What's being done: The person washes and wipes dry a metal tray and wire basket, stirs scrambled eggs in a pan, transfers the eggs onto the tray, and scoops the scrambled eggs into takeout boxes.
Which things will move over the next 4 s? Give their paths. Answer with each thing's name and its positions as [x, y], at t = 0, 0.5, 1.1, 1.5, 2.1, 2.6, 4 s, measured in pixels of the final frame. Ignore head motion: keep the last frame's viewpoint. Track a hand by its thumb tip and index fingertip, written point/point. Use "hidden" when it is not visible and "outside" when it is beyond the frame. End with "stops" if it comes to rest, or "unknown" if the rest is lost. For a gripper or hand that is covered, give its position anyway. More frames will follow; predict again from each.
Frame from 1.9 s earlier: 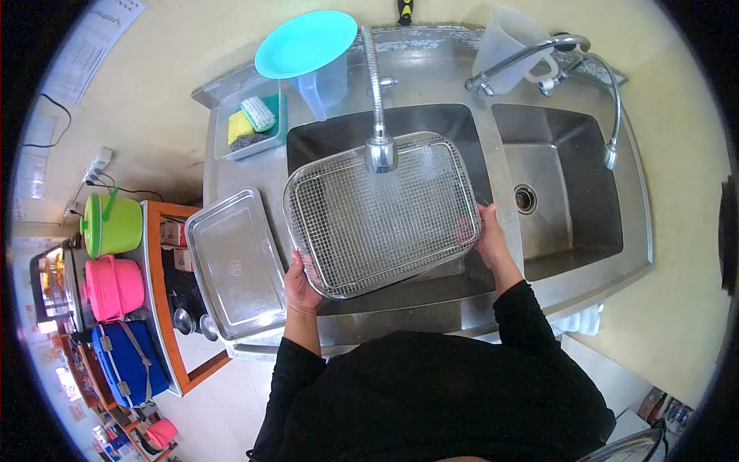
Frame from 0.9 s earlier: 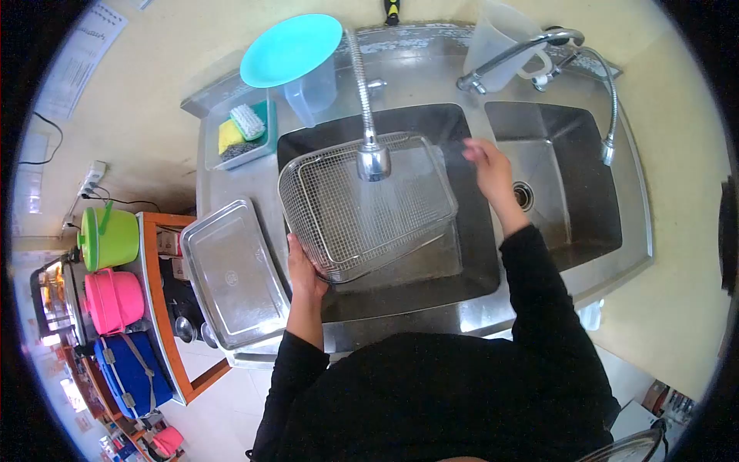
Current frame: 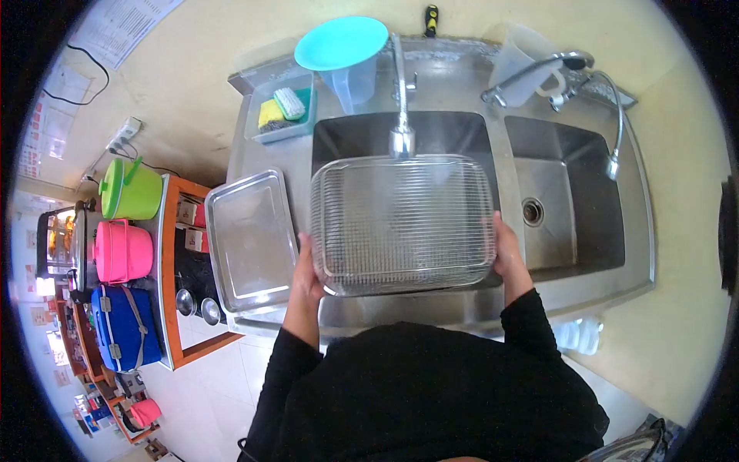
wire mesh basket: [403, 224] [491, 262] [520, 261] [542, 266] [498, 271] [338, 242] outside
metal tray: [252, 241] [252, 241] [252, 241] [249, 233] [263, 209] [192, 285] outside
left hand: [302, 232]/[331, 231] [431, 255]/[403, 234] [235, 279]/[207, 284] [214, 298]/[208, 299] [217, 308]/[206, 303] [166, 373]/[160, 375] outside
right hand: [498, 209]/[478, 216] [563, 283]/[551, 280] [601, 296]/[587, 285] [617, 314]/[609, 306] [610, 329]/[596, 326] [503, 323]/[513, 279] outside

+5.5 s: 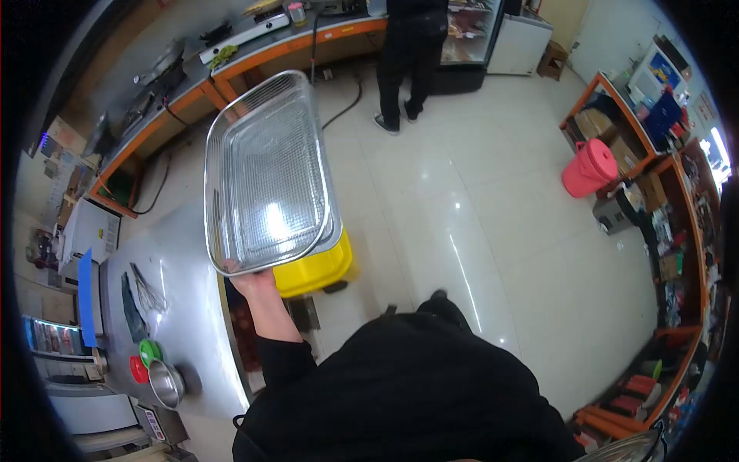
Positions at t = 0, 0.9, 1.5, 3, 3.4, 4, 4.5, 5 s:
wire mesh basket: [268, 176] [253, 122] [247, 75] [248, 48] stops
metal tray: [281, 191] [261, 95] [251, 48] [182, 73] [178, 70] [176, 61] stops
green cloth: [224, 54] [224, 54] [224, 54] [217, 63] [199, 55] [172, 69] [190, 79] [186, 77]
left hand: [215, 255]/[232, 230] [230, 128]/[236, 129] [227, 59]/[231, 63] [163, 89]/[167, 92] [164, 83]/[168, 86] [160, 75]/[163, 77] stops
right hand: [480, 354]/[482, 357] [377, 79]/[374, 87] [292, 28]/[291, 32] [215, 53]/[217, 48] [196, 48]/[194, 45] [174, 64]/[169, 61] [196, 65]/[191, 67] [192, 64]/[187, 66]

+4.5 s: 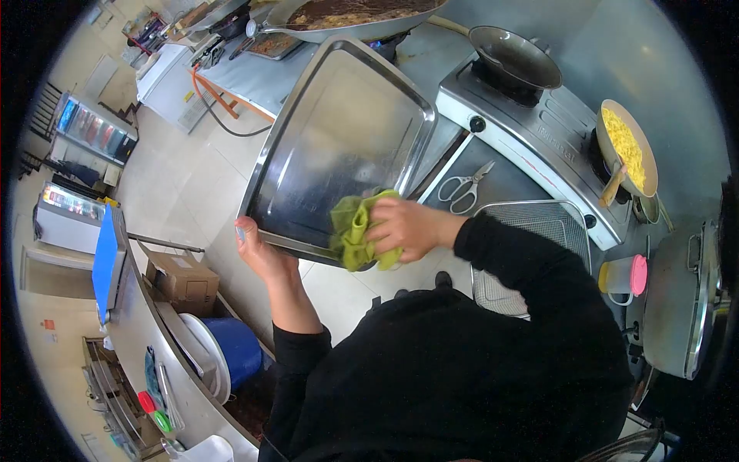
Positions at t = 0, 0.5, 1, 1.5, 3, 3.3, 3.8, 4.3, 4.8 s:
wire mesh basket: [531, 248] [531, 248] [531, 248] [531, 248] [531, 248] [540, 274] [562, 245] [546, 267] [545, 239]
metal tray: [338, 150] [350, 158] [378, 177] [388, 159] stops
green cloth: [363, 229] [354, 235] [391, 189] [559, 240] [538, 298] [599, 350] [525, 277] [590, 278] [534, 289]
left hand: [234, 216]/[258, 201] [242, 212]/[265, 201] [284, 203]/[302, 195] [326, 180]/[335, 182] [472, 298]/[496, 284] [492, 293]/[495, 292] [530, 225]/[526, 240] [533, 236]/[521, 253] [510, 223]/[503, 244]
right hand: [397, 255]/[379, 249] [384, 261]/[366, 252] [394, 212]/[390, 190] [569, 240]/[566, 229] [544, 324]/[545, 304] [599, 364]/[610, 356] [519, 305]/[526, 300] [578, 312]/[585, 298] [523, 301]/[542, 294]

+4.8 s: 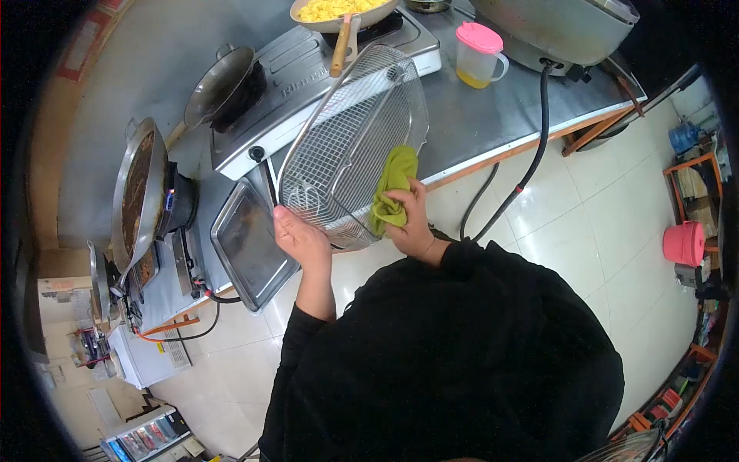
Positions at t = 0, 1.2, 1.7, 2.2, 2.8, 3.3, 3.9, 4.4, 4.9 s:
wire mesh basket: [352, 150] [232, 264] [237, 248] [237, 245] [238, 269] [304, 225] [367, 169] [358, 165] [349, 138]
metal tray: [254, 244] [254, 244] [254, 244] [247, 242] [247, 270] [313, 227] [370, 169] [361, 168] [351, 137]
green cloth: [394, 187] [428, 148] [398, 136] [384, 135] [384, 135] [395, 126] [451, 97] stops
wooden-handled pink spatula: [341, 46] [341, 46] [341, 46] [341, 46] [341, 46] [341, 46] [341, 46] [346, 29] outside
left hand: [277, 209]/[302, 219] [267, 279]/[258, 295] [252, 296]/[244, 316] [244, 304]/[245, 287] [250, 327]/[249, 318] [247, 290]/[257, 279] [288, 182]/[304, 185] [266, 169]/[260, 174] [353, 32]/[348, 37]
right hand: [401, 205]/[402, 181] [428, 135]/[425, 126] [406, 124]/[403, 103] [390, 156]/[386, 154] [536, 103]/[509, 74] [413, 150]/[399, 144] [424, 23]/[413, 17] [322, 44]/[349, 50] outside

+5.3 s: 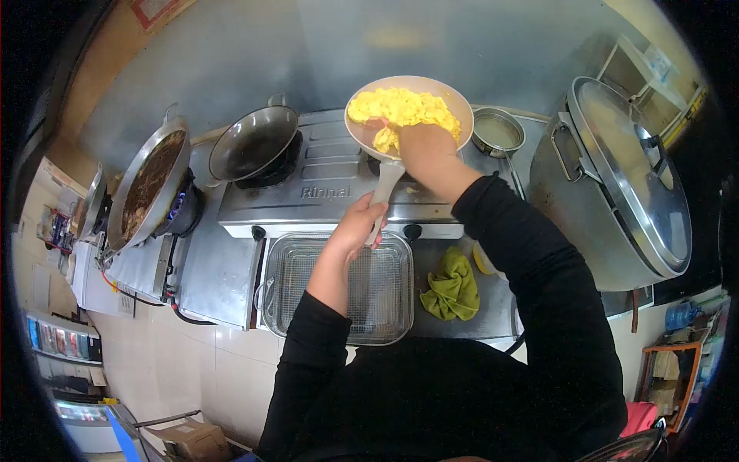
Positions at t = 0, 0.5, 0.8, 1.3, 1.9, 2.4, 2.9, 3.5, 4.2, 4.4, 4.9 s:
wooden-handled pink spatula: [386, 125] [423, 119] [399, 115] [437, 115] [448, 122] [439, 135] [442, 163] [467, 145] [459, 156] [444, 128] [479, 105]
left hand: [385, 205]/[389, 203] [378, 222]/[376, 205] [379, 237]/[369, 209] [381, 231]/[366, 204] [390, 229]/[380, 198] [395, 230]/[382, 199] [399, 234]/[384, 203] stops
right hand: [412, 148]/[414, 148] [462, 130]/[458, 123] [423, 129]/[420, 126] [480, 124]/[472, 115] [464, 122]/[467, 136] [462, 168]/[459, 146] [463, 190]/[454, 167] [505, 146]/[507, 145] [488, 150]/[485, 149] [467, 135]/[466, 132] [500, 118]/[503, 116]

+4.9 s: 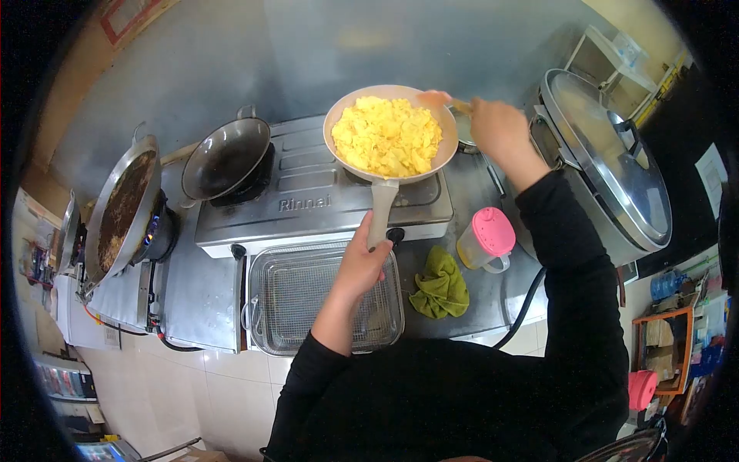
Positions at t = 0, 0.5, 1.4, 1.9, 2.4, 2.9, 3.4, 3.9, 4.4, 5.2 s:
wooden-handled pink spatula: [455, 104] [452, 146] [432, 146] [441, 131] [452, 107] [421, 128] [426, 147] [427, 143] [417, 134] [367, 107]
right hand: [479, 116]/[481, 113] [469, 152]/[470, 157] [461, 164]/[453, 153] [469, 133]/[468, 133] [476, 115]/[478, 116] [441, 130]/[442, 128] [456, 178]/[452, 161] [459, 159]/[454, 147] [454, 128]/[456, 128] [409, 91]/[405, 88]

